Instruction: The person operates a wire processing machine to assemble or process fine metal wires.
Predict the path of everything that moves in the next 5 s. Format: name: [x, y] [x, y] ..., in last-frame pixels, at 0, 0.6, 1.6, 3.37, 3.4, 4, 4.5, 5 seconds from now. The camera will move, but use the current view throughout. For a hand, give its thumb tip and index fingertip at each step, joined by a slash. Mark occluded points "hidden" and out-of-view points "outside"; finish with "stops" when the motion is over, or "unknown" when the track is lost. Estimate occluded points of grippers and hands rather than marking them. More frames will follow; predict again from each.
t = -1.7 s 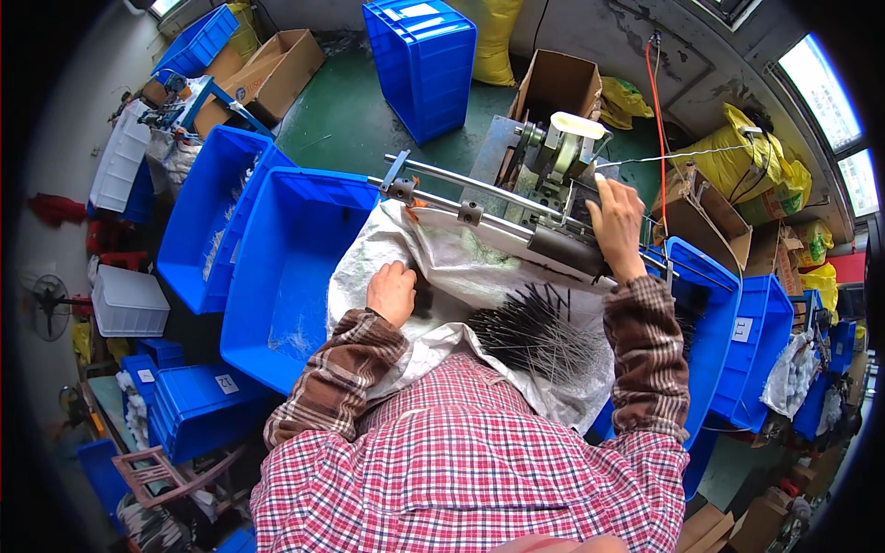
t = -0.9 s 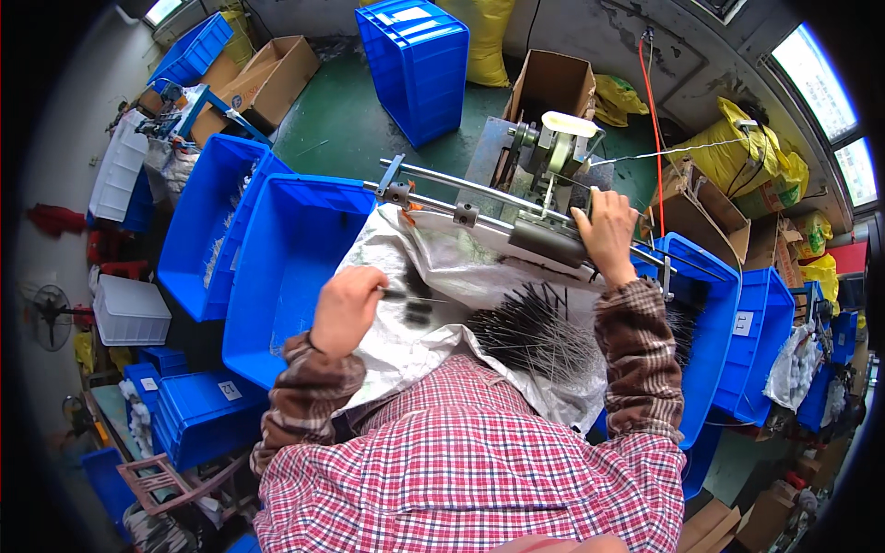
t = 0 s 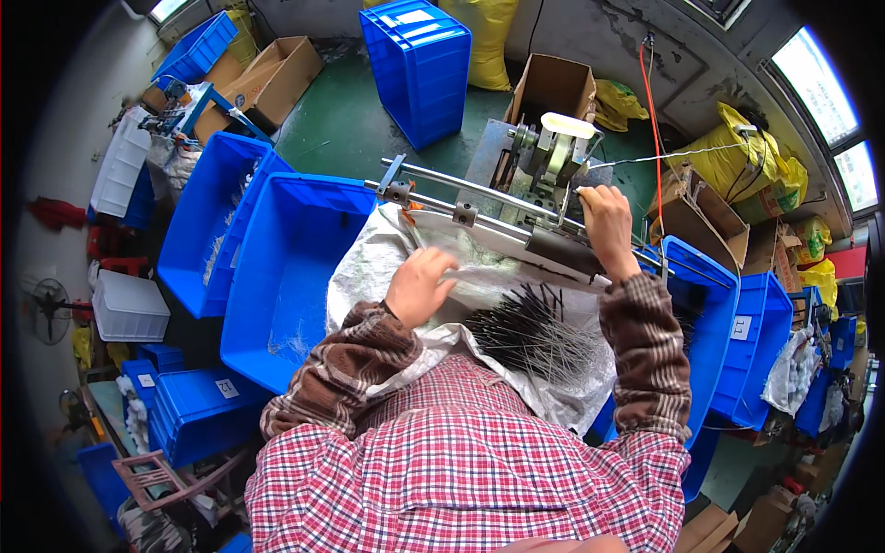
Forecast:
sliding machine carriage with dark cylinder: [564, 250] [564, 250] [563, 251] [561, 250] [561, 250] [561, 250] [560, 251] [511, 231]
thin wire brush with black tip: hidden hidden [417, 318] [580, 185] [580, 185] [580, 184] [595, 195] hidden
left hand: [448, 283]/[452, 267] [409, 309]/[411, 304] [403, 316]/[404, 313] [415, 281]/[416, 263] [414, 282]/[414, 264] [408, 282]/[408, 275] [396, 280]/[401, 277] [392, 275]/[397, 271]
right hand: [582, 199]/[579, 194] [578, 191]/[574, 183] [588, 219]/[608, 199] [582, 192]/[579, 187] [582, 193]/[579, 187] [583, 193]/[577, 185] [586, 208]/[600, 188] [544, 201]/[561, 188]

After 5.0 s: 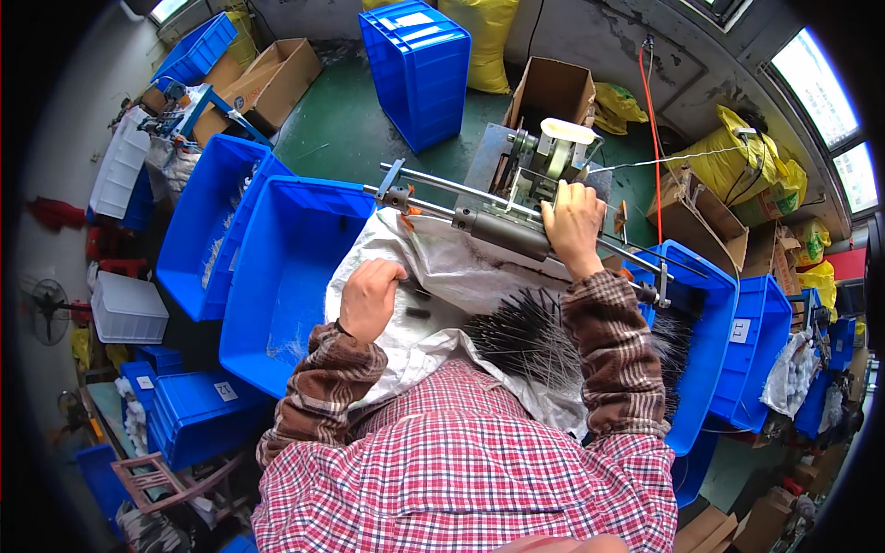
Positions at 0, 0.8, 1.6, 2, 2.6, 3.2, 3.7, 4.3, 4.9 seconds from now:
sliding machine carriage with dark cylinder: [509, 235] [559, 253] [559, 253] [559, 253] [559, 253] [559, 253] [562, 255] [547, 248] [560, 254]
thin wire brush with black tip: [418, 290] [532, 273] [578, 188] [577, 187] [574, 187] [578, 183] [602, 204] [575, 191] hidden
thin wire brush with black tip: hidden hidden hidden hidden hidden hidden [422, 309] [397, 307] [528, 278]
left hand: [390, 280]/[395, 276] [513, 281]/[513, 272] [412, 303]/[412, 290] [414, 308]/[411, 298] [408, 309]/[409, 303] [408, 306]/[410, 304] [404, 304]/[408, 302] [376, 303]/[381, 297] [508, 286]/[509, 276]
right hand: [542, 205]/[559, 193] [542, 295]/[542, 278] [579, 197]/[573, 190] [578, 197]/[573, 188] [577, 197]/[571, 189] [583, 195]/[576, 183] [588, 223]/[609, 203] [574, 217]/[590, 197] [557, 297]/[551, 279]

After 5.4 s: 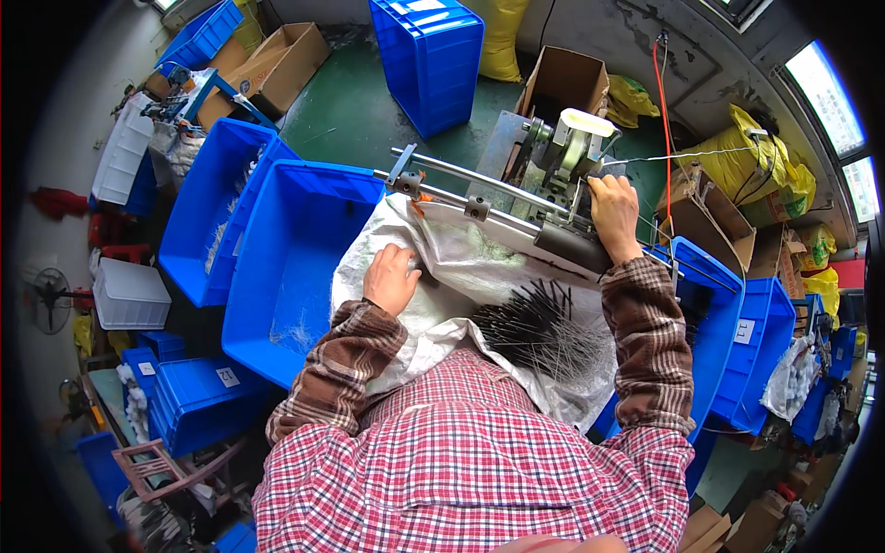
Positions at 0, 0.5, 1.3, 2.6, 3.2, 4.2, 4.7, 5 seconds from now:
thin wire brush with black tip: [590, 181] [588, 179] [608, 194] hidden hidden hidden hidden hidden
thin wire brush with black tip: hidden hidden [417, 276] [543, 247] [592, 180] [594, 187] [592, 183] [636, 228]
thin wire brush with black tip: hidden hidden hidden hidden hidden [423, 278] [387, 283] [453, 293]
left hand: [415, 273]/[410, 256] [417, 276]/[413, 266] [403, 271]/[398, 267] [531, 257]/[532, 244] [420, 277]/[416, 261] [412, 274]/[410, 273] [365, 279]/[370, 276] [411, 279]/[417, 272]
right hand: [591, 189]/[588, 182] [592, 188]/[586, 179] [596, 214]/[617, 194] [553, 260]/[549, 246] [594, 189]/[589, 180] [585, 212]/[608, 194] [601, 201]/[611, 190] [636, 233]/[634, 228]

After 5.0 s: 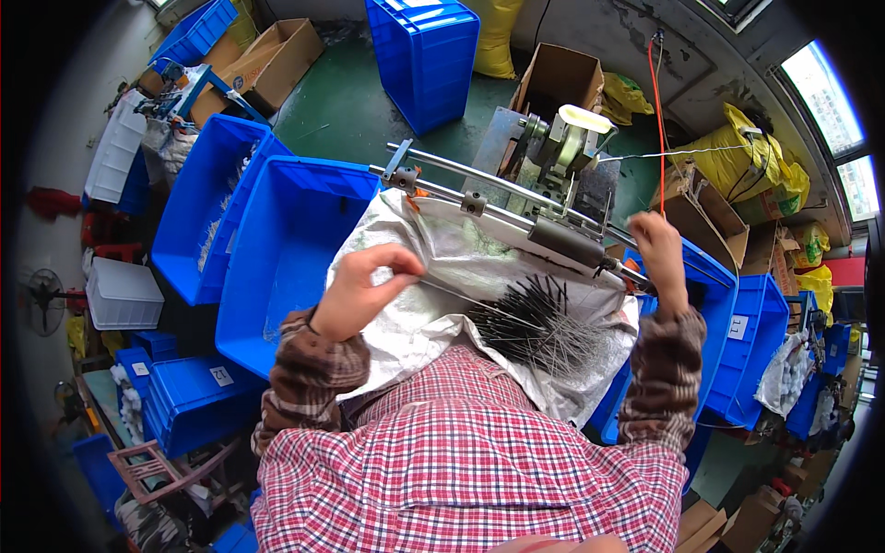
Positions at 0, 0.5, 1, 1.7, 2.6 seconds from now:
sliding machine carriage with dark cylinder: [567, 242] [567, 242] [567, 242] [565, 241] [587, 239]
thin wire brush with black tip: [449, 290] [584, 190] [584, 175] [600, 190] [631, 194]
left hand: [407, 276]/[413, 270] [469, 256]/[469, 238] [434, 268]/[434, 254] [439, 273]/[439, 259] [478, 311]/[476, 296]
right hand: [631, 230]/[629, 225] [584, 199]/[582, 193] [584, 183]/[582, 176] [587, 212]/[610, 192] [639, 204]/[638, 203]

